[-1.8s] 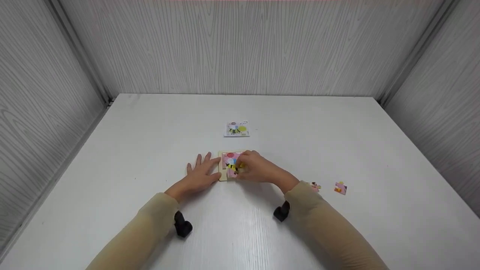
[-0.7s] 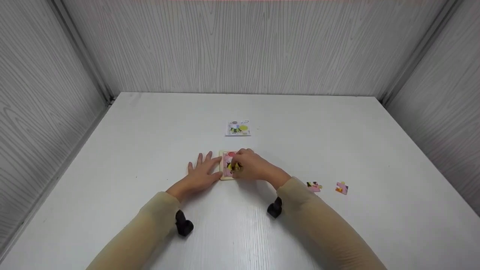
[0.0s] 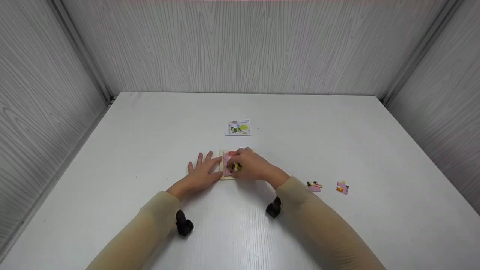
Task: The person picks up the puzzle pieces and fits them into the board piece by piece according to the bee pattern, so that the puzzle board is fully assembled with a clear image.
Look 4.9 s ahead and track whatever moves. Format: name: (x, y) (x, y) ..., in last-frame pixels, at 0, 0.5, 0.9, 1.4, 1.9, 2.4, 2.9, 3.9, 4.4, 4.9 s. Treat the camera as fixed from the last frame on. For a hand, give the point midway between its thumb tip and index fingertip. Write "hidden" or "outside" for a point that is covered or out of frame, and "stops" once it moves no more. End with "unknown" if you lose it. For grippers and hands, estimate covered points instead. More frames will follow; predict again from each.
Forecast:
right hand: (227, 168) (227, 170) (227, 175) (230, 174) (243, 171) (258, 170) (277, 170) (309, 177) (311, 183) (308, 178)

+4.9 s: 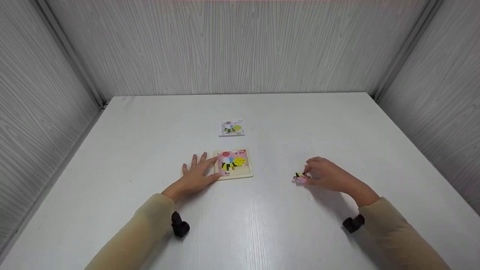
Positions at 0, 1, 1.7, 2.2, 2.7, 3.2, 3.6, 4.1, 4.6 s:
pink puzzle piece with bee stripes: (301, 178) (265, 170) (240, 169) (235, 170) stops
right hand: (301, 176) (266, 168) (242, 167) (236, 168) (235, 168) (232, 167) (230, 169) (230, 169) (230, 173)

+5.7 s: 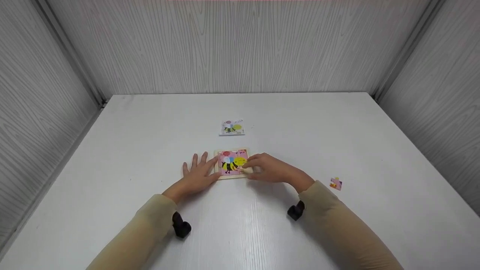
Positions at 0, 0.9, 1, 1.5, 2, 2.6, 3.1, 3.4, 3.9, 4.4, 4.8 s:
pink puzzle piece with orange patch: (336, 184) (336, 184) (336, 184) (336, 184) (336, 184) (335, 184) (336, 185) (333, 181) (321, 175) (305, 171) (292, 168)
right hand: (242, 170) (281, 169) (286, 169) (310, 171) (328, 176) (336, 183) (337, 183) (333, 180) (321, 173) (306, 170) (293, 167)

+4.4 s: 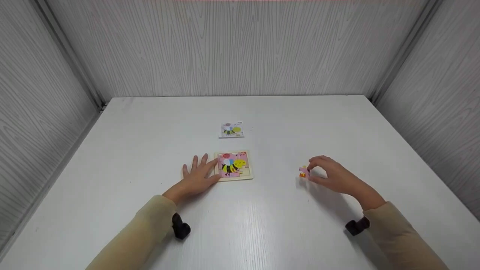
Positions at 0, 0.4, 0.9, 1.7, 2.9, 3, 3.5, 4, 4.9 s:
pink puzzle piece with orange patch: (305, 173) (292, 170) (269, 165) (247, 165) (243, 172) stops
right hand: (305, 172) (293, 169) (270, 163) (247, 162) (245, 169) (245, 168) (242, 168) (242, 170) (241, 172)

